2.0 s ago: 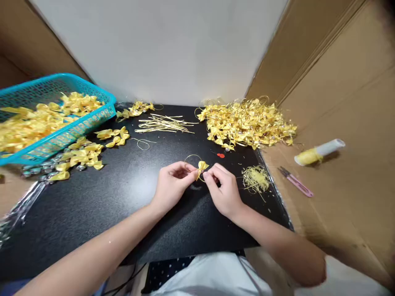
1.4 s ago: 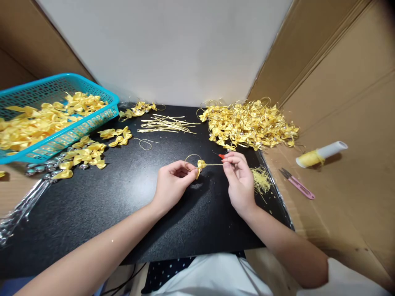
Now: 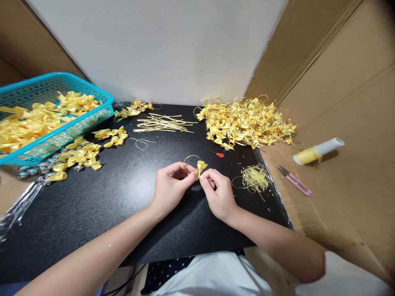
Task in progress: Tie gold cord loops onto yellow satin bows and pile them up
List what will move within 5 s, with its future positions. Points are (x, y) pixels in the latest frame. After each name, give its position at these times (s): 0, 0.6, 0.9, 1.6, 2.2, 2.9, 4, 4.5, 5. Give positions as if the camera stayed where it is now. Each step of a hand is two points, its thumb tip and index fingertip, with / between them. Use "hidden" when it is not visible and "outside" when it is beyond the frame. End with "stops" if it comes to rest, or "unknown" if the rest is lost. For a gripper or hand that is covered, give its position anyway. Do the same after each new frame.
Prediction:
right hand: (202, 177)/(204, 189) (200, 177)/(203, 187) (201, 176)/(204, 187) (200, 176)/(202, 185) (200, 174)/(202, 183) (199, 175)/(202, 185) (200, 175)/(202, 183) (201, 175)/(201, 183) (201, 175)/(199, 181)

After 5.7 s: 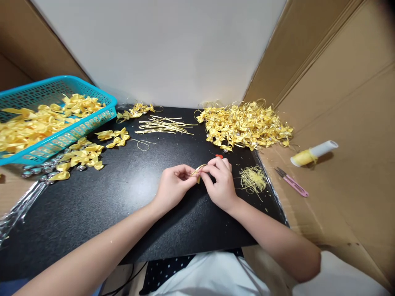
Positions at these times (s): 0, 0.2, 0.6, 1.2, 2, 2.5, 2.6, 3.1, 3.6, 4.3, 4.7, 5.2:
yellow satin bow with gold cord loop: (199, 173) (200, 176) (200, 174) (201, 178) (198, 178) (198, 181) (198, 177) (199, 182) (194, 181) (195, 171) (196, 173) (195, 177)
left hand: (200, 176)/(197, 179) (202, 175)/(197, 180) (200, 176)/(197, 180) (199, 180)/(197, 184) (199, 178)/(194, 183) (199, 173)/(191, 182) (195, 168)/(189, 174) (206, 175)/(202, 182) (204, 177)/(195, 176) (197, 170)/(192, 159) (202, 176)/(197, 163) (200, 179)/(201, 172)
right hand: (202, 171)/(198, 175) (204, 167)/(202, 172) (216, 157)/(213, 162) (217, 158)/(217, 159) (209, 164)/(210, 167) (208, 164)/(208, 165) (208, 164)/(208, 165) (203, 167)/(203, 168) (202, 171)/(200, 176) (202, 171)/(200, 176) (207, 167)/(206, 170) (208, 166)/(208, 168)

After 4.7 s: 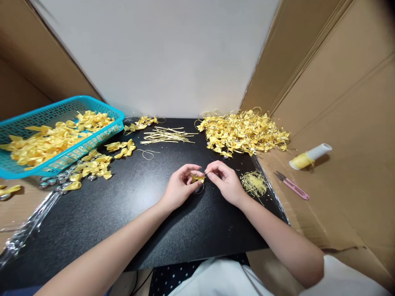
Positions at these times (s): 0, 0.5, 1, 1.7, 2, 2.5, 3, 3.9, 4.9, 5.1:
yellow satin bow with gold cord loop: (198, 178) (197, 183) (197, 187) (194, 175) (198, 178) (196, 178) (195, 178) (202, 182) stops
left hand: (204, 182)/(199, 169) (202, 185)/(203, 178) (207, 193)/(206, 175) (197, 176)/(196, 162) (206, 183)/(200, 170) (202, 175)/(195, 167) (203, 178)/(200, 176) (199, 179)/(199, 180) (202, 181)/(201, 184) (204, 181)/(201, 183)
right hand: (208, 172)/(208, 175) (209, 171)/(209, 174) (211, 171)/(211, 173) (205, 180)/(201, 184) (204, 180)/(202, 183) (206, 173)/(206, 170) (202, 177)/(205, 180) stops

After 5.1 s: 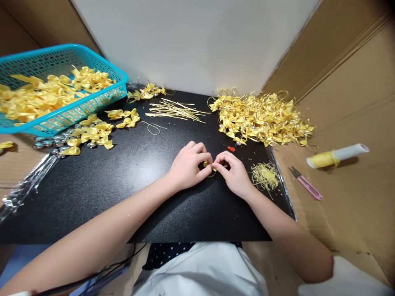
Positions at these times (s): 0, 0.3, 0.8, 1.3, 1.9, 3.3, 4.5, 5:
yellow satin bow with gold cord loop: (209, 166) (208, 165) (210, 164) (210, 161) (212, 163) (214, 166) (211, 164) (202, 159)
pink thread snips: (307, 184) (307, 184) (307, 184) (307, 184) (307, 184) (307, 184) (303, 178) (308, 174)
left hand: (213, 165)/(209, 167) (213, 165)/(210, 168) (212, 164)/(209, 167) (213, 164)/(209, 166) (211, 162)/(207, 165) (214, 162)/(209, 169) (202, 149)/(203, 156) (201, 146)/(198, 155)
right hand: (213, 164)/(215, 168) (214, 164)/(216, 168) (214, 164)/(215, 164) (212, 164)/(214, 168) (215, 162)/(214, 167) (218, 161)/(216, 165) (295, 174)/(301, 174) (312, 174)/(304, 175)

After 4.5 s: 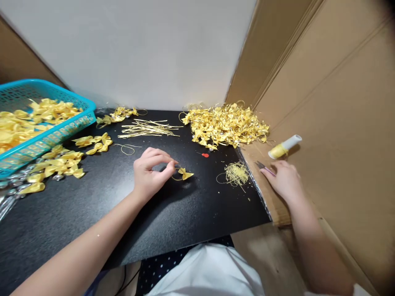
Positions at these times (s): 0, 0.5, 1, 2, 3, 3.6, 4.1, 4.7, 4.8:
yellow satin bow with gold cord loop: (185, 173) (176, 170) (180, 173) (175, 176) (170, 181) (172, 180) (172, 181) stops
pink thread snips: (267, 169) (266, 166) (190, 164) (184, 172) (179, 168) (180, 165) (242, 158) (269, 174) (269, 174)
left hand: (174, 161)/(176, 168) (173, 159)/(172, 167) (177, 160)/(176, 166) (167, 156)/(166, 160) (172, 152)/(173, 157) (177, 155)/(177, 160) (174, 155)/(173, 158) (178, 158)/(180, 160) (177, 158)/(180, 161)
right hand: (262, 168)/(267, 167) (271, 165)/(268, 167) (180, 175)/(186, 170) (181, 178)/(185, 181) (185, 168)/(183, 174) (183, 163)/(188, 171) (241, 157)/(241, 158) (181, 171)/(183, 169) (170, 167)/(171, 170)

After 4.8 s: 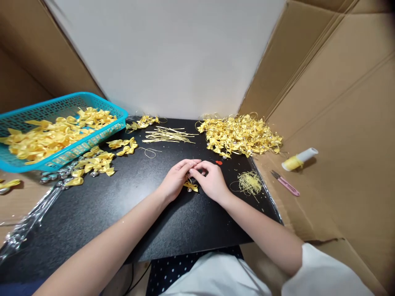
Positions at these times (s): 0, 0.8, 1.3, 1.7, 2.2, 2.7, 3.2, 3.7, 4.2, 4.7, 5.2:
left hand: (196, 163)/(197, 165) (196, 163)/(197, 167) (196, 163)/(198, 166) (197, 164)/(198, 168) (197, 164)/(198, 167) (199, 165)/(198, 168) (199, 165)/(197, 167) (199, 166)/(196, 168) (195, 163)/(197, 167) (182, 156)/(193, 158) (193, 171)/(196, 171)
right hand: (188, 170)/(189, 173) (194, 171)/(192, 174) (197, 176)/(197, 176) (198, 171)/(196, 177) (205, 169)/(201, 165) (211, 163)/(205, 164) (284, 178)/(281, 179) (281, 180)/(279, 181) (217, 179)/(217, 180) (188, 174)/(188, 177) (195, 176)/(194, 178)

